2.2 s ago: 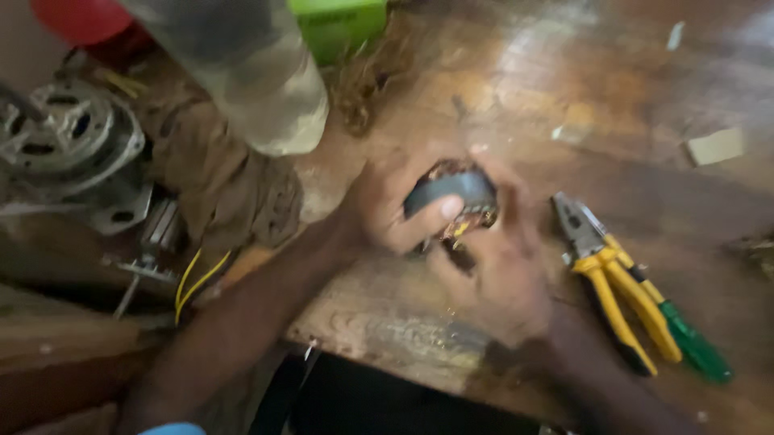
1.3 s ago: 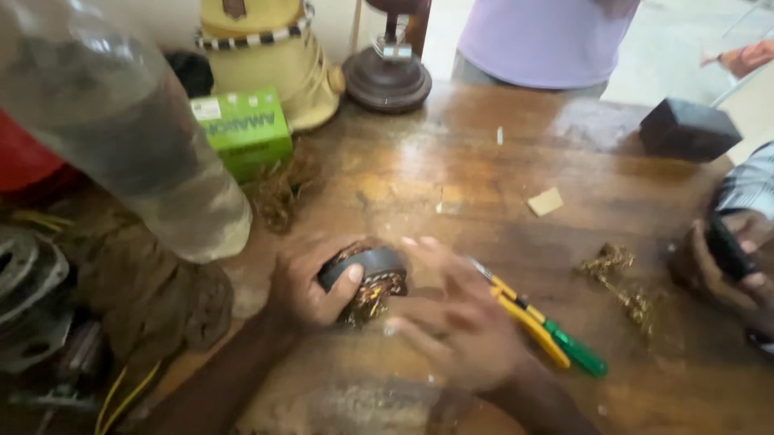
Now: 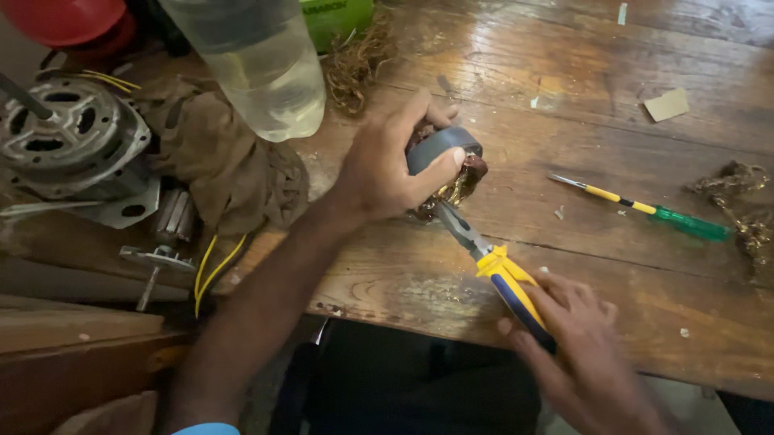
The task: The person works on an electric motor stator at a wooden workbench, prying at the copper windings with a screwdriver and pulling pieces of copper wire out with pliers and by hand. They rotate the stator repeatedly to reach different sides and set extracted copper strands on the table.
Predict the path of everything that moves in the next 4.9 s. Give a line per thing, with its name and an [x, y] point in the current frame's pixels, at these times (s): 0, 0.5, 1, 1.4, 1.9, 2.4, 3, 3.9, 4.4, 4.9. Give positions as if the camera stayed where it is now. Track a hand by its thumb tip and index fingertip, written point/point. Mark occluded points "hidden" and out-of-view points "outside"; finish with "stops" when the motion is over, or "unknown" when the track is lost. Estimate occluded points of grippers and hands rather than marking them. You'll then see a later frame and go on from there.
yellow-handled pliers: [496, 266] [497, 271] [472, 255] [490, 259] [488, 268] [484, 279] [467, 281] [475, 248] [470, 256] [472, 273]
left hand: [459, 159]/[443, 126] [461, 177]/[450, 135] [464, 181]/[474, 134] [461, 186]/[473, 139] [462, 182]/[472, 137] [466, 179]/[479, 137] [458, 173]/[472, 139] [446, 158]/[467, 128] [455, 179]/[473, 140] [465, 185]/[481, 145]
right hand: [509, 334]/[509, 270] [520, 338]/[520, 278] [488, 302]/[488, 270] [515, 298]/[504, 277] [521, 322]/[513, 270] [516, 319]/[498, 304] [515, 314]/[495, 301] [508, 308]/[501, 252] [500, 306]/[498, 263] [510, 309]/[500, 298]

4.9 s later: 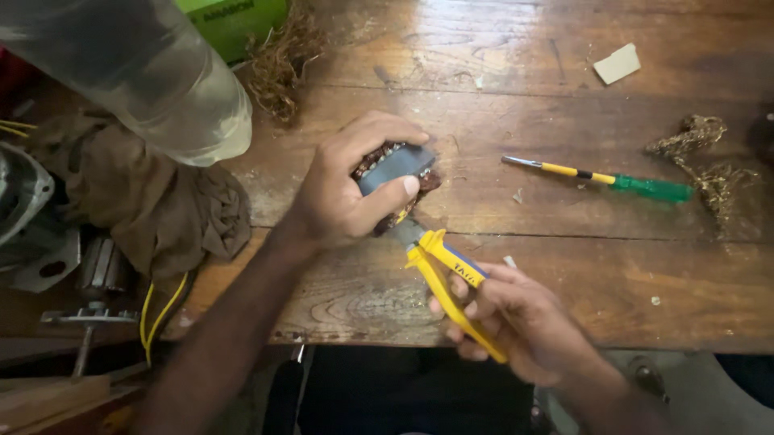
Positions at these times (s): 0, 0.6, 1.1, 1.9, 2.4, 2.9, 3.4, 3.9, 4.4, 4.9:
motor stator with copper windings: [395, 175] [387, 176] [382, 166] [385, 174] [386, 177] [399, 165] [395, 177] [390, 176] [385, 173] [384, 173]
yellow-handled pliers: [441, 268] [440, 250] [459, 249] [450, 246] [435, 252] [422, 254] [525, 269] [560, 172] [573, 184] [573, 184]
left hand: [407, 188]/[418, 143] [391, 186]/[408, 140] [382, 166]/[400, 126] [388, 179]/[407, 135] [395, 180]/[408, 137] [406, 177]/[415, 131] [392, 190]/[388, 140] [388, 194]/[388, 169] [391, 188]/[381, 144] [403, 181]/[383, 140]
right hand: [476, 307]/[466, 297] [461, 297]/[447, 287] [488, 312]/[470, 256] [477, 311]/[463, 250] [456, 290]/[451, 271] [441, 279]/[415, 258] [534, 316]/[525, 290] [576, 184]/[581, 165] [390, 199]/[393, 100] [403, 175]/[392, 118]

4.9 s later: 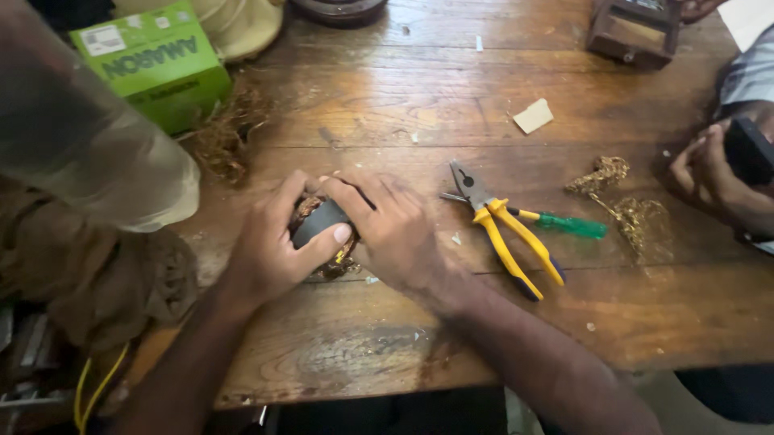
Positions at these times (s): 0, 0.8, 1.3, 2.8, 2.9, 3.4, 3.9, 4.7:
motor stator with copper windings: [324, 227] [319, 232] [315, 229] [317, 243] [319, 244] [348, 218] [345, 219] [338, 211]
left hand: [342, 233]/[323, 196] [336, 232]/[320, 195] [328, 230]/[303, 209] [310, 226]/[317, 213] [309, 230]/[314, 222] [334, 254]/[331, 225] [330, 261]/[312, 243] [305, 229]/[305, 162]
right hand: [345, 228]/[326, 178] [341, 218]/[332, 184] [337, 226]/[331, 182] [347, 223]/[321, 188] [349, 221]/[318, 191] [366, 206]/[350, 166] [358, 205]/[347, 164] [349, 229]/[346, 145]

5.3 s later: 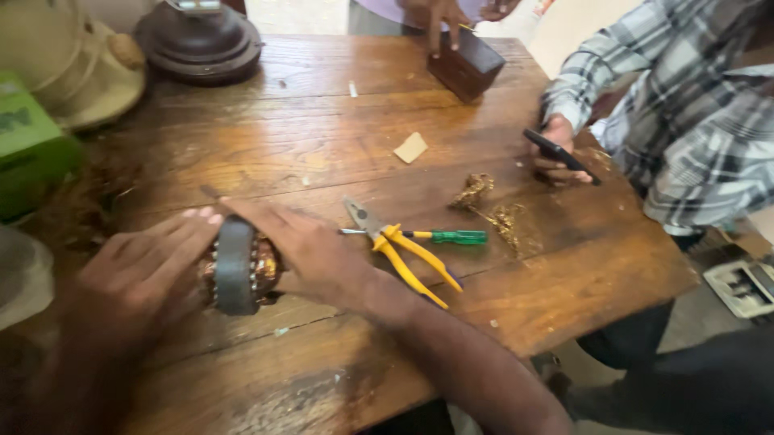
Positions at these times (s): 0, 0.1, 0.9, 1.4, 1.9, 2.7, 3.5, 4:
motor stator with copper windings: [238, 266] [239, 266] [232, 267] [232, 263] [226, 264] [221, 264] [212, 267] [206, 269]
left hand: [208, 277]/[211, 219] [207, 276]/[210, 221] [200, 278]/[203, 225] [202, 278]/[209, 213] [195, 282]/[186, 220] [218, 310]/[204, 239] [224, 316]/[236, 244] [213, 315]/[226, 254]
right hand: [252, 286]/[226, 194] [259, 285]/[230, 198] [255, 265]/[237, 198] [253, 264]/[237, 182] [253, 263]/[244, 187] [247, 277]/[252, 204] [306, 188]/[356, 117] [248, 290]/[271, 200]

